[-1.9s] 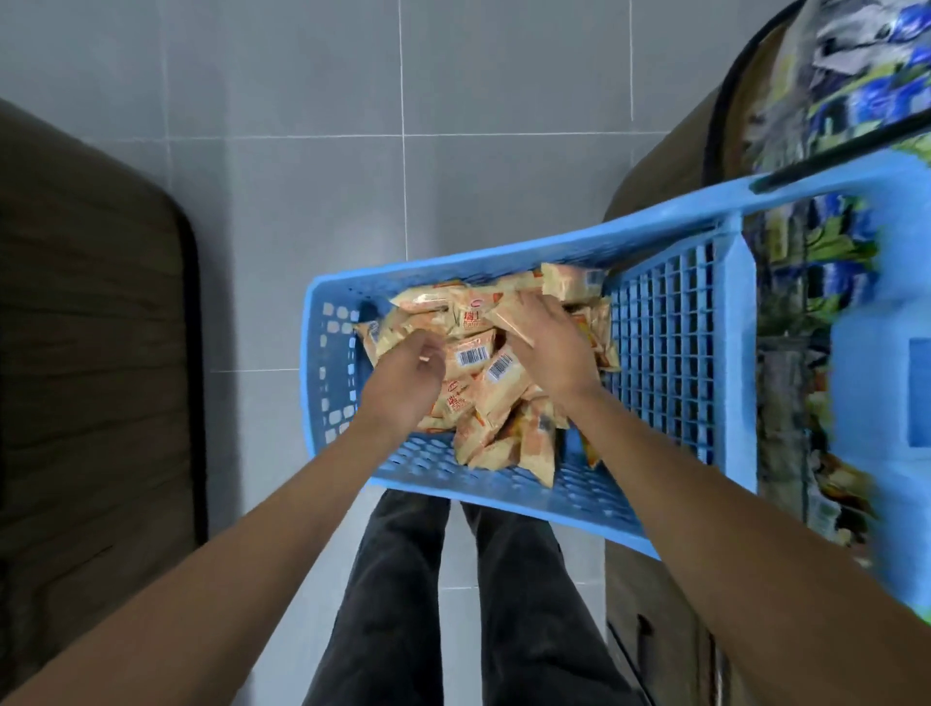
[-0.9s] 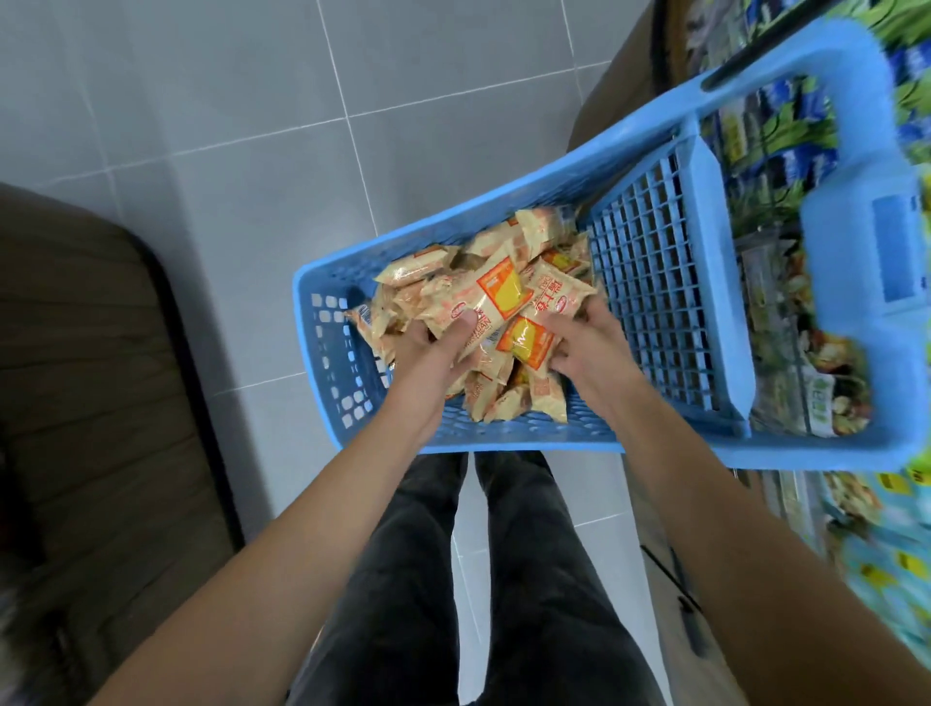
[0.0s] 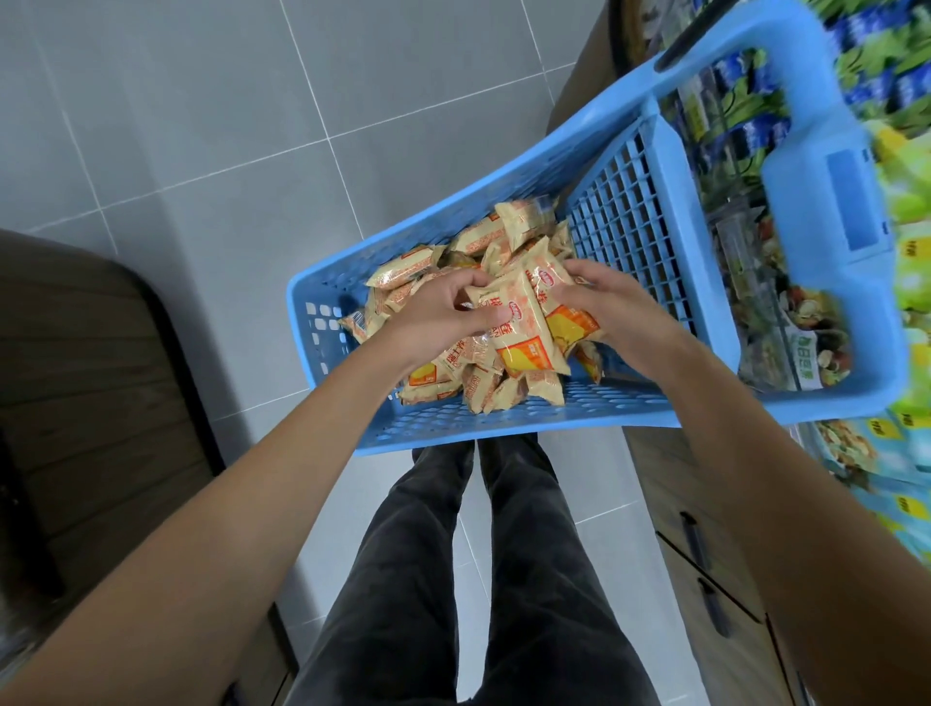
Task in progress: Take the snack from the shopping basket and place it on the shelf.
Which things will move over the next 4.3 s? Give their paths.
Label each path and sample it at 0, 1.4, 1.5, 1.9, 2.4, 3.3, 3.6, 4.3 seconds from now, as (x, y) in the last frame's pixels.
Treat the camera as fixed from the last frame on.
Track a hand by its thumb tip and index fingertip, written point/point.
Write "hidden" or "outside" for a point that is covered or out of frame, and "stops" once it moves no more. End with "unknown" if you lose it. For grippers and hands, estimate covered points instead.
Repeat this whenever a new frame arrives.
tan Swiss roll packet: (560, 298) (593, 327) (592, 335) (600, 341) (608, 351) outside outside hidden
tan Swiss roll packet: (516, 323) (616, 311) (621, 319) (627, 322) (635, 328) outside outside hidden
tan Swiss roll packet: hidden (553, 251) (553, 251) (540, 261) (508, 279) outside outside hidden
left hand: (512, 306)/(499, 279) (550, 278)/(552, 289) (526, 252)/(519, 255) (538, 275)/(499, 269) (503, 291)/(486, 280) outside outside unknown
right hand: (550, 289)/(539, 275) (601, 314)/(620, 302) (608, 317)/(628, 303) (616, 325)/(633, 315) (626, 326)/(637, 319) outside outside unknown

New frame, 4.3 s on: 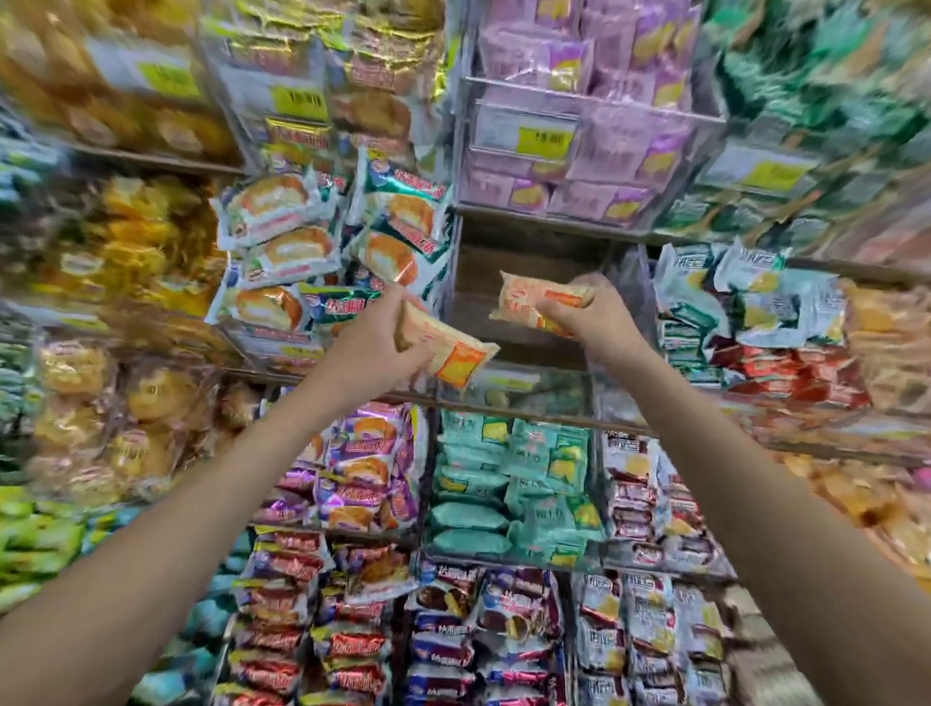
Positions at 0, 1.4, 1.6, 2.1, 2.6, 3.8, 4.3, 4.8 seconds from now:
tan Swiss roll packet: (527, 316) (498, 278) (496, 281) (491, 286) (507, 284) (507, 314) hidden hidden
tan Swiss roll packet: (544, 300) hidden hidden (495, 316) (502, 303) (495, 326) hidden hidden
tan Swiss roll packet: (444, 346) (494, 300) (525, 302) (549, 342) (496, 326) hidden hidden hidden
left hand: (433, 340)/(428, 315) (484, 296)/(470, 271) (517, 296)/(499, 274) (488, 342)/(501, 306) (488, 293)/(482, 292) (554, 375)/(564, 367) outside unknown
right hand: (538, 301)/(560, 292) (516, 278)/(512, 290) (541, 281)/(527, 284) (566, 337)/(572, 326) (505, 322)/(512, 316) (596, 465)/(589, 474) outside outside

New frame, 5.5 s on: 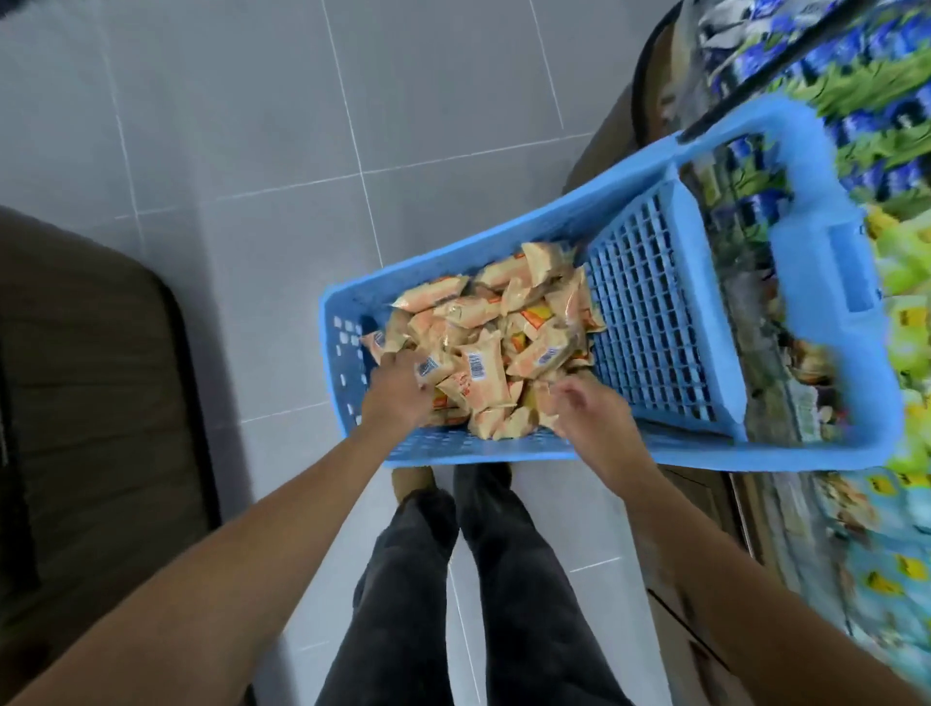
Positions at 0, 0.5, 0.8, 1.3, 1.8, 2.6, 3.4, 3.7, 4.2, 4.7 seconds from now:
tan Swiss roll packet: (432, 365) (431, 354) (479, 389) (541, 390) (553, 386) (540, 378) (594, 436) (623, 385) (614, 395) (667, 635)
tan Swiss roll packet: (484, 371) (484, 371) (484, 371) (487, 366) (491, 360) (498, 387) (588, 388) (655, 381) (646, 390) (712, 645)
tan Swiss roll packet: hidden hidden hidden hidden hidden hidden (489, 373) (534, 347) (543, 379) (637, 664)
left hand: (429, 383)/(415, 358) (446, 366)/(433, 341) (459, 414)/(477, 381) (474, 362)/(473, 330) (493, 358)/(479, 347) (509, 386)/(484, 350) (553, 401)/(566, 361) (550, 357)/(521, 328) (530, 401)/(564, 364) (632, 619)/(667, 587)
right hand: (560, 388)/(545, 394) (500, 360)/(487, 371) (473, 356)/(461, 360) (536, 380)/(565, 353) (558, 368)/(573, 368) (527, 370)/(527, 362) (580, 372)/(578, 368) (653, 368)/(637, 367) (651, 372)/(630, 376) (738, 668)/(721, 634)

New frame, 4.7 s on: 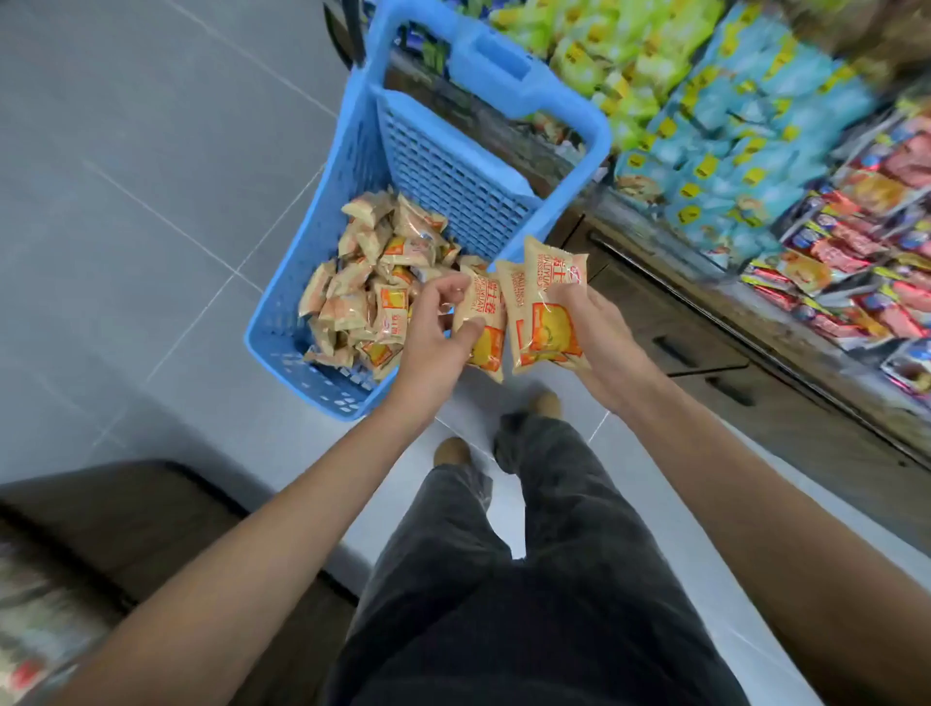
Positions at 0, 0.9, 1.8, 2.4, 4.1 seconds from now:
tan Swiss roll packet: (514, 313) outside outside hidden outside
tan Swiss roll packet: (554, 304) outside outside outside outside
tan Swiss roll packet: (482, 326) outside outside outside outside
left hand: (477, 315)/(473, 282) outside outside outside outside
right hand: (548, 293)/(533, 287) outside outside outside outside

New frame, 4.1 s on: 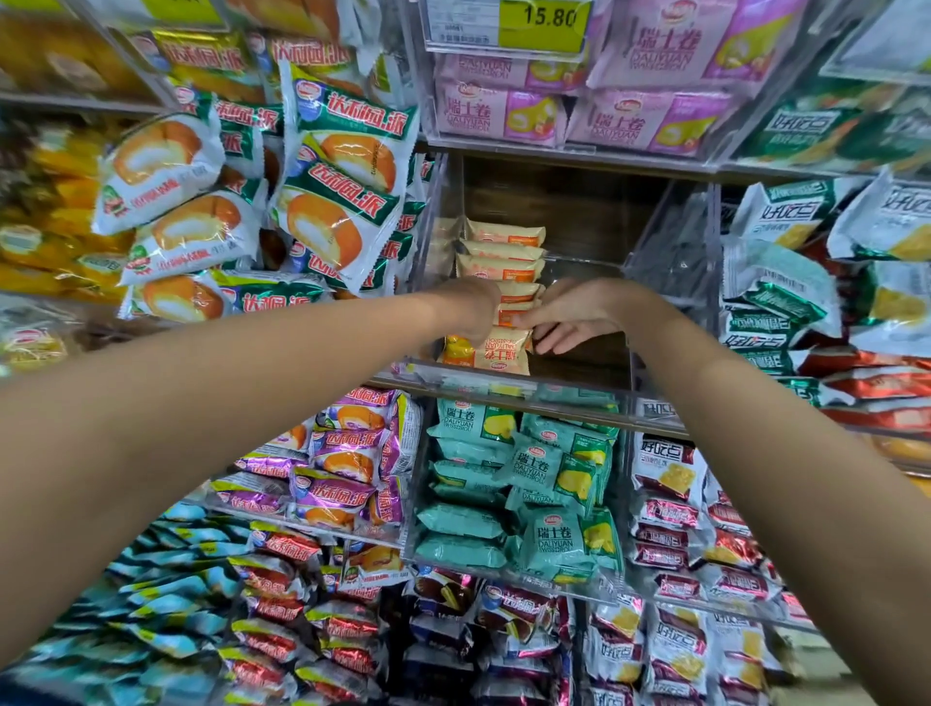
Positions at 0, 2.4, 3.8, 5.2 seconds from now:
left hand: (478, 339)/(481, 316) outside outside outside
right hand: (505, 327)/(514, 326) outside outside outside

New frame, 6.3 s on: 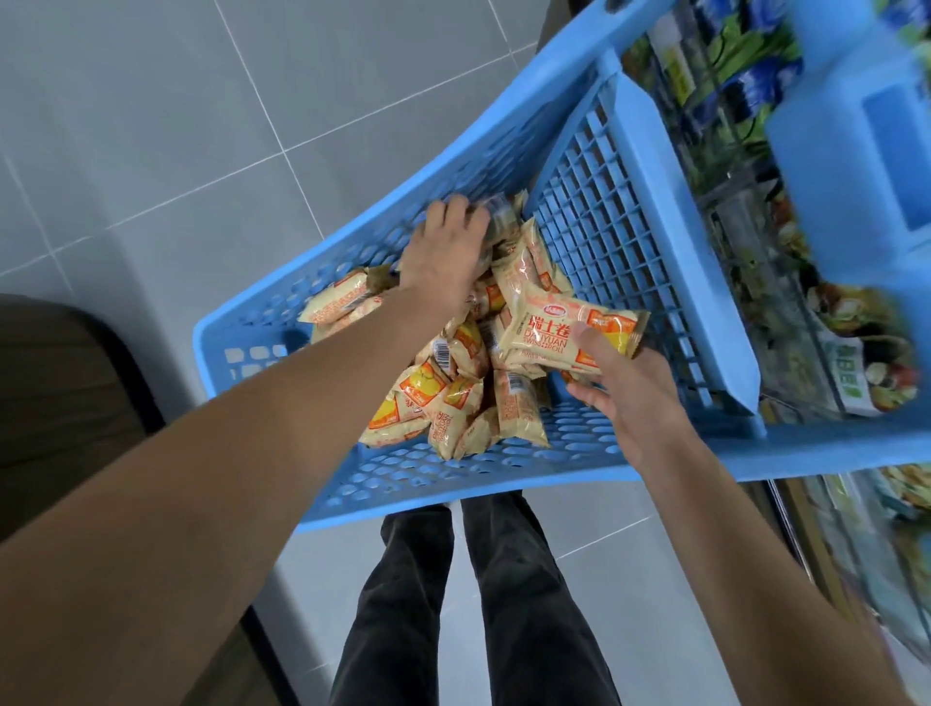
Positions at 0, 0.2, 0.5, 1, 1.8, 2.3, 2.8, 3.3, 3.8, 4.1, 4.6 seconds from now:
tan Swiss roll packet: (521, 357) (522, 357) (531, 370) outside hidden hidden hidden hidden hidden hidden hidden
tan Swiss roll packet: (576, 330) (580, 331) (587, 339) outside hidden hidden hidden hidden hidden hidden hidden
tan Swiss roll packet: (495, 218) (496, 228) (465, 281) (417, 675) hidden hidden hidden hidden hidden hidden hidden
left hand: (465, 265)/(476, 210) (485, 241)/(474, 215) (407, 261)/(444, 284) (360, 578)/(385, 583) unknown
right hand: (572, 325)/(575, 331) (574, 325)/(576, 331) (586, 331)/(593, 323) outside outside unknown

